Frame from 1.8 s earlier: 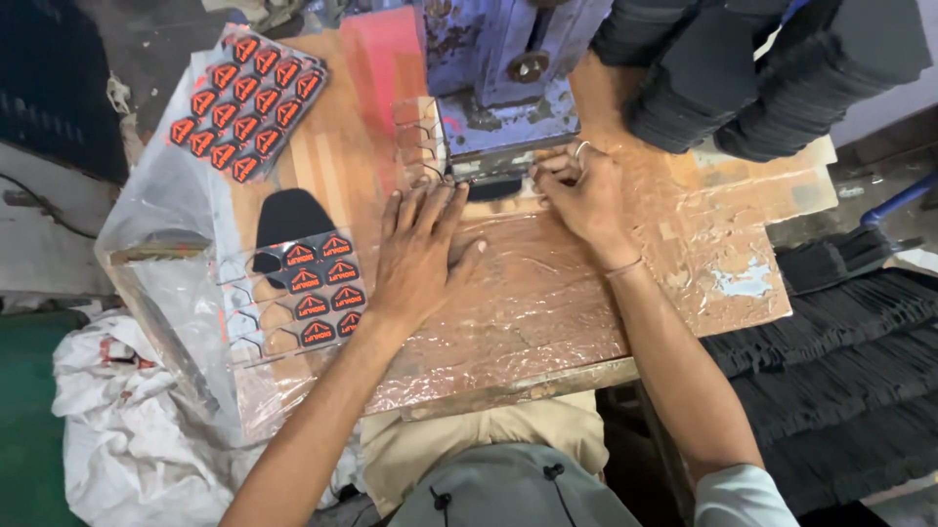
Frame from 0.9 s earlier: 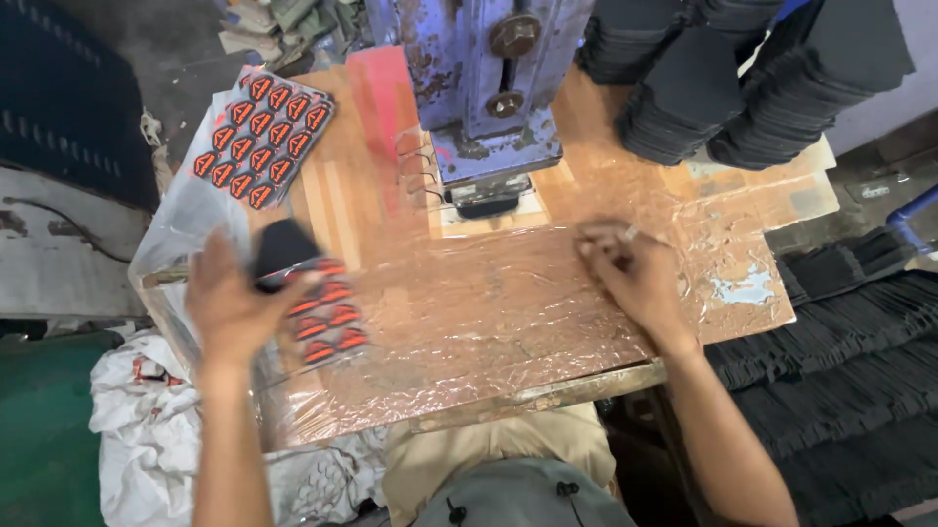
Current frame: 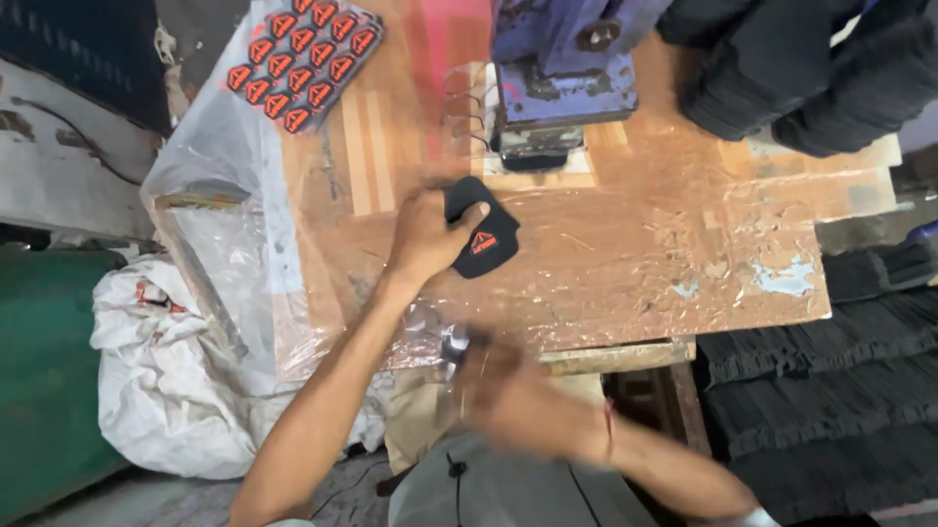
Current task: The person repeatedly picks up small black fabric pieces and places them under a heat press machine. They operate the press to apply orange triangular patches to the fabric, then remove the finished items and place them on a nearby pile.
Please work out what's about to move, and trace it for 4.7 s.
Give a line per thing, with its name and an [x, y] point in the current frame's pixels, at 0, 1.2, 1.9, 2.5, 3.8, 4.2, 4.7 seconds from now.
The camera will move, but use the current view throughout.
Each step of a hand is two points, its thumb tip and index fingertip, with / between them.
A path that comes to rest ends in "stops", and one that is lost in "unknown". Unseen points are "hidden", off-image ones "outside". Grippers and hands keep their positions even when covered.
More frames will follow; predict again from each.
clear sheet of orange patches: [454, 356] [685, 253] [711, 254] [711, 254] [711, 254] [797, 272] [521, 208]
clear sheet of orange patches: [492, 117] [492, 117] [489, 152] [326, 224] stops
black fabric piece: [535, 157] [535, 157] [480, 151] [328, 241] stops
black fabric piece: hidden hidden [772, 61] [520, 162] [528, 162] stops
left hand: [484, 209]/[476, 202] [481, 197]/[436, 127] [493, 189]/[443, 89] [471, 206]/[449, 134] [520, 221]/[505, 163] [518, 225]/[503, 163] [498, 230]/[501, 160]
right hand: [471, 400]/[458, 386] [750, 237]/[768, 211] [773, 111]/[776, 94] [530, 231]/[546, 164] [563, 226]/[572, 189] [846, 285]/[854, 283] [568, 218]/[566, 177]

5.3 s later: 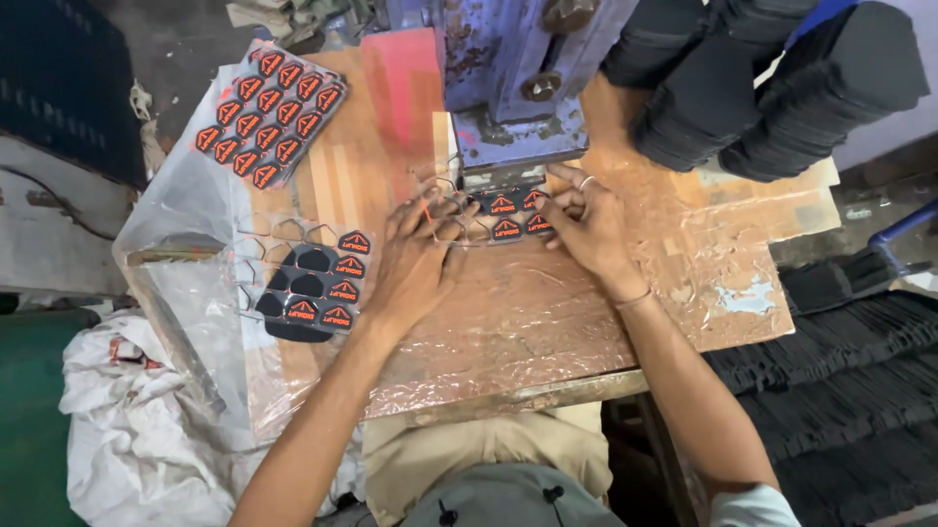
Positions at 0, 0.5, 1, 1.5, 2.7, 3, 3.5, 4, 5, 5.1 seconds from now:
clear sheet of orange patches: [485, 209] [486, 211] [477, 206] [477, 206] [477, 206] [477, 206] [499, 211] [437, 233] [305, 284] [305, 284]
clear sheet of orange patches: [302, 274] [302, 274] [302, 274] [295, 345] [605, 269] [594, 283] [686, 278] [680, 286] stops
black fabric piece: [303, 293] [303, 293] [303, 293] [280, 371] [391, 290] [211, 343] hidden hidden hidden hidden
black fabric piece: [509, 201] [509, 201] [509, 201] [509, 201] [509, 201] [509, 201] [504, 190] [419, 180] [320, 246] [320, 246]
black fabric piece: hidden hidden hidden hidden hidden hidden hidden [692, 116] [498, 201] [496, 201]
left hand: [464, 249]/[472, 209] [464, 249]/[472, 206] [448, 255]/[443, 215] [309, 370]/[277, 344] [439, 316]/[449, 278] [211, 308]/[204, 290] [515, 201]/[477, 110] [431, 227]/[381, 141] [486, 260]/[468, 199] [486, 261]/[467, 202]
right hand: [541, 206]/[551, 170] [539, 206]/[550, 171] [555, 221]/[558, 186] [504, 363]/[500, 312] [671, 287]/[667, 266] [648, 276]/[654, 272] [742, 273]/[756, 261] [693, 161]/[708, 138] [504, 268]/[515, 207] [508, 262]/[518, 201]

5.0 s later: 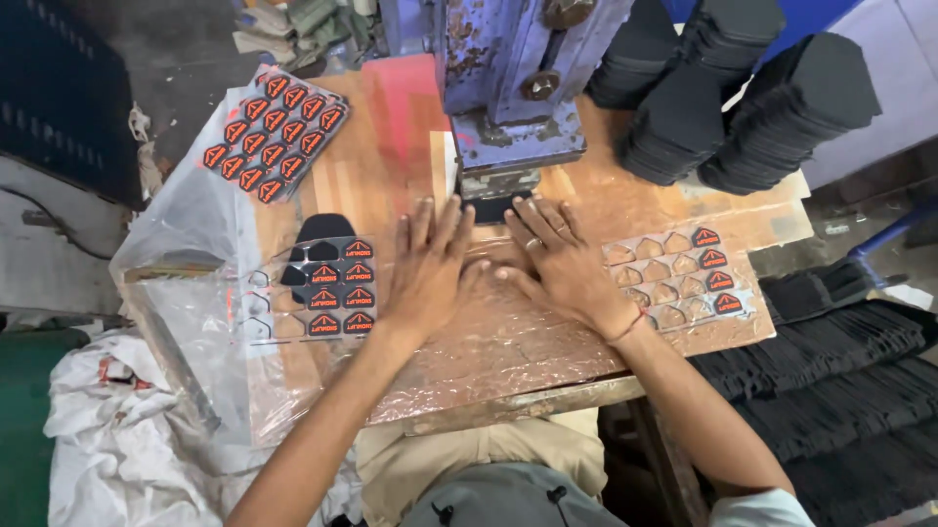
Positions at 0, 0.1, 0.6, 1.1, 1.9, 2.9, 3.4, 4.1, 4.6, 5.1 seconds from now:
clear sheet of orange patches: [308, 290] [308, 290] [308, 290] [308, 290] [308, 290] [308, 290] [297, 297] [462, 320] [466, 446] [610, 284]
clear sheet of orange patches: [673, 278] [673, 278] [673, 278] [704, 302] [472, 240] [464, 238] [455, 232] stops
black fabric piece: [322, 255] [322, 255] [322, 255] [322, 255] [322, 255] [322, 255] [376, 264] [451, 278] [452, 300] [256, 298]
left hand: [484, 265]/[466, 207] [484, 267]/[465, 210] [483, 263]/[470, 211] [481, 267]/[471, 216] [473, 266]/[475, 216] [469, 265]/[473, 214] [397, 273]/[367, 210] [428, 279]/[394, 242] [471, 257]/[458, 275] [291, 318]/[274, 287]
right hand: [502, 272]/[511, 214] [506, 266]/[514, 208] [517, 258]/[519, 215] [725, 324]/[743, 303] [518, 237]/[522, 207] [517, 239]/[519, 208] [547, 279]/[542, 255] [499, 288]/[487, 264] [504, 461]/[497, 460] [659, 276]/[663, 268]

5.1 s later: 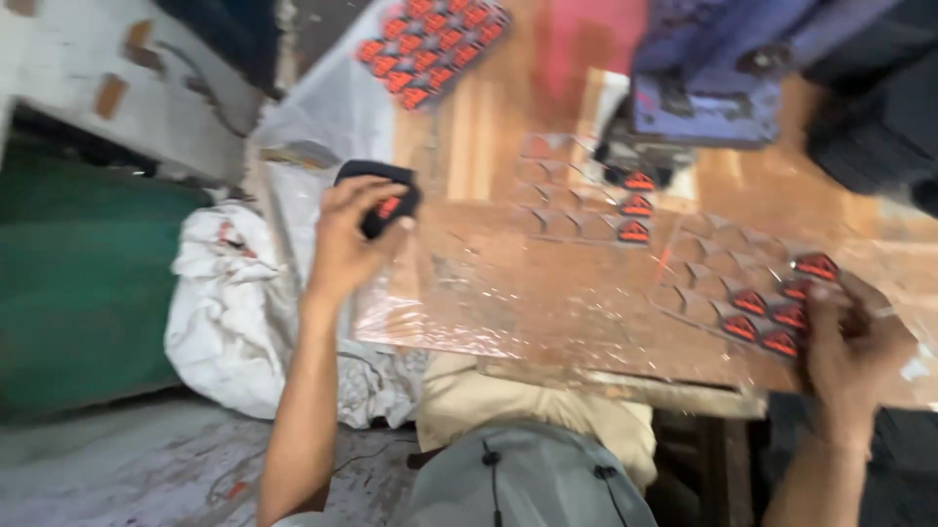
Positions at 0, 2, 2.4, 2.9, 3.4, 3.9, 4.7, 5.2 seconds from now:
clear sheet of orange patches: [744, 284] [810, 285] [810, 285] [810, 285] [833, 309] [603, 208] [618, 146] [617, 149]
clear sheet of orange patches: [583, 190] [442, 240] [410, 234] stops
black fabric piece: [633, 167] [470, 175] [436, 166] stops
left hand: [410, 225]/[401, 191] [470, 210]/[445, 205] [572, 208]/[563, 131] [615, 221]/[613, 160] [613, 221]/[620, 163] [604, 230]/[618, 165] [609, 217]/[618, 162] [610, 217]/[620, 163]

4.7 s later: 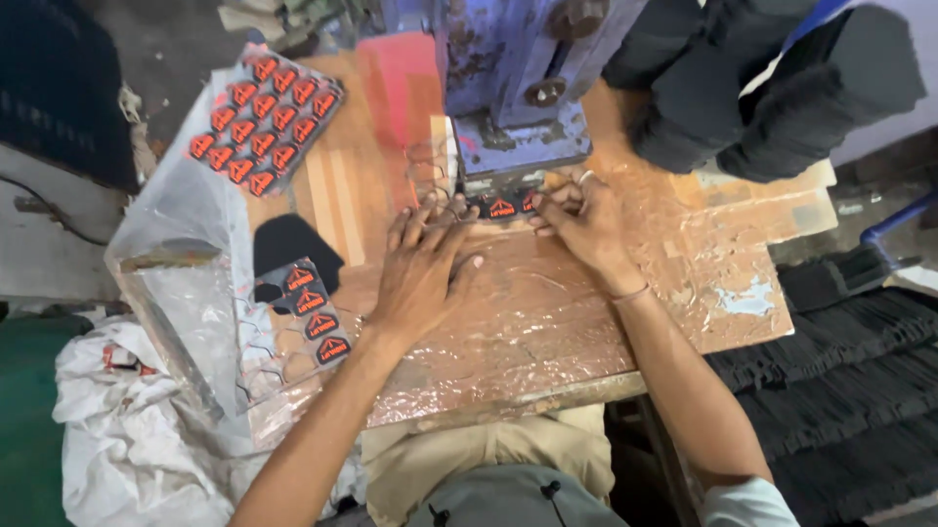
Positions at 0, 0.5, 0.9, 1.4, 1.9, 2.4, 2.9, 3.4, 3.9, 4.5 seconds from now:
clear sheet of orange patches: [476, 187] [475, 191] [477, 193] [477, 193] [477, 193] [477, 193] [477, 193] [488, 206] [300, 273] [305, 277]
clear sheet of orange patches: [289, 329] [289, 329] [289, 329] [412, 381] [425, 402] [624, 290] [624, 289] [676, 284] stops
black fabric piece: [296, 256] [296, 256] [296, 256] [415, 323] [461, 294] [159, 333] hidden hidden hidden hidden
black fabric piece: [503, 203] [503, 203] [503, 203] [503, 203] [503, 203] [503, 203] [503, 203] [490, 211] [301, 267] [306, 264]
black fabric piece: hidden hidden hidden hidden hidden hidden hidden [709, 98] [546, 255] [501, 202]
left hand: [477, 260]/[470, 209] [477, 260]/[472, 210] [422, 256]/[402, 209] [409, 335]/[388, 299] [468, 283]/[457, 282] [166, 337]/[140, 326] [450, 270]/[406, 196] [459, 237]/[479, 206] [289, 336]/[290, 275] [486, 254]/[473, 195]
right hand: [538, 200]/[543, 173] [538, 203]/[545, 186] [565, 230]/[571, 203] [533, 344]/[529, 319] [473, 431]/[467, 417] [694, 270]/[695, 265] [709, 261]/[704, 243] [690, 160]/[726, 111] [590, 296]/[587, 274] [522, 259]/[527, 197]

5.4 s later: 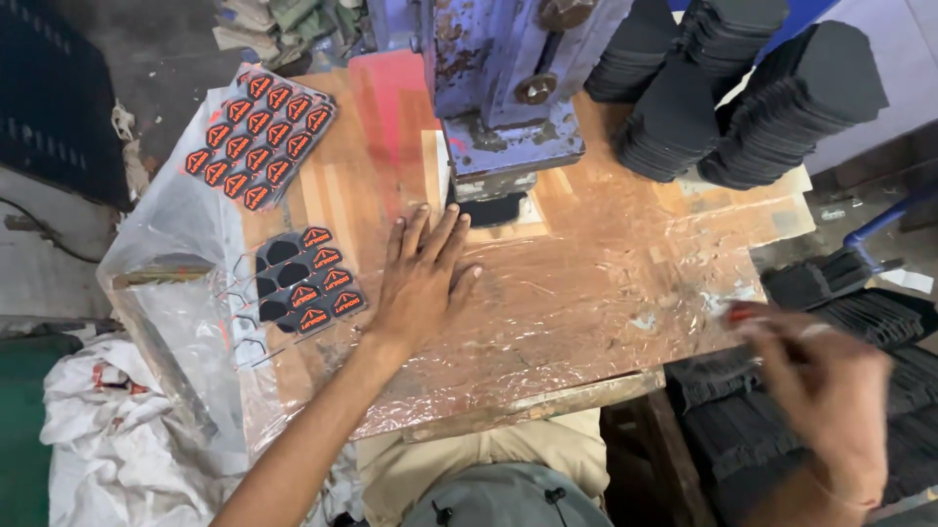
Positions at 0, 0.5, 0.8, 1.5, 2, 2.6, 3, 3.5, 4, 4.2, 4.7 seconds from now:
clear sheet of orange patches: [293, 293] [293, 293] [293, 293] [293, 293] [293, 293] [246, 306] [432, 336] [464, 357] [612, 262] [604, 261] [646, 264]
clear sheet of orange patches: [703, 305] [462, 226] [452, 213] [448, 213] [447, 215] [446, 218] [446, 218] [446, 218] [446, 218] [446, 218] [450, 231]
black fabric piece: [293, 281] [293, 281] [293, 281] [293, 281] [293, 281] [243, 291] [419, 329] [464, 305] [345, 314] [220, 357] hidden
left hand: [477, 271]/[461, 218] [467, 276]/[464, 224] [472, 271]/[465, 217] [470, 271]/[464, 218] [472, 269]/[466, 220] [280, 316]/[240, 270] [435, 345]/[386, 306] [468, 263]/[440, 298] [399, 325]/[394, 295] [226, 327]/[211, 300] [482, 216]/[446, 135]
right hand: [774, 326]/[778, 313] [511, 240]/[504, 214] [513, 233]/[514, 203] [509, 233]/[507, 207] [509, 234]/[507, 207] [580, 310]/[575, 295] [491, 348]/[482, 328] [510, 364]/[509, 335] [662, 287]/[660, 280] [657, 281]/[660, 276] [701, 266]/[714, 245]

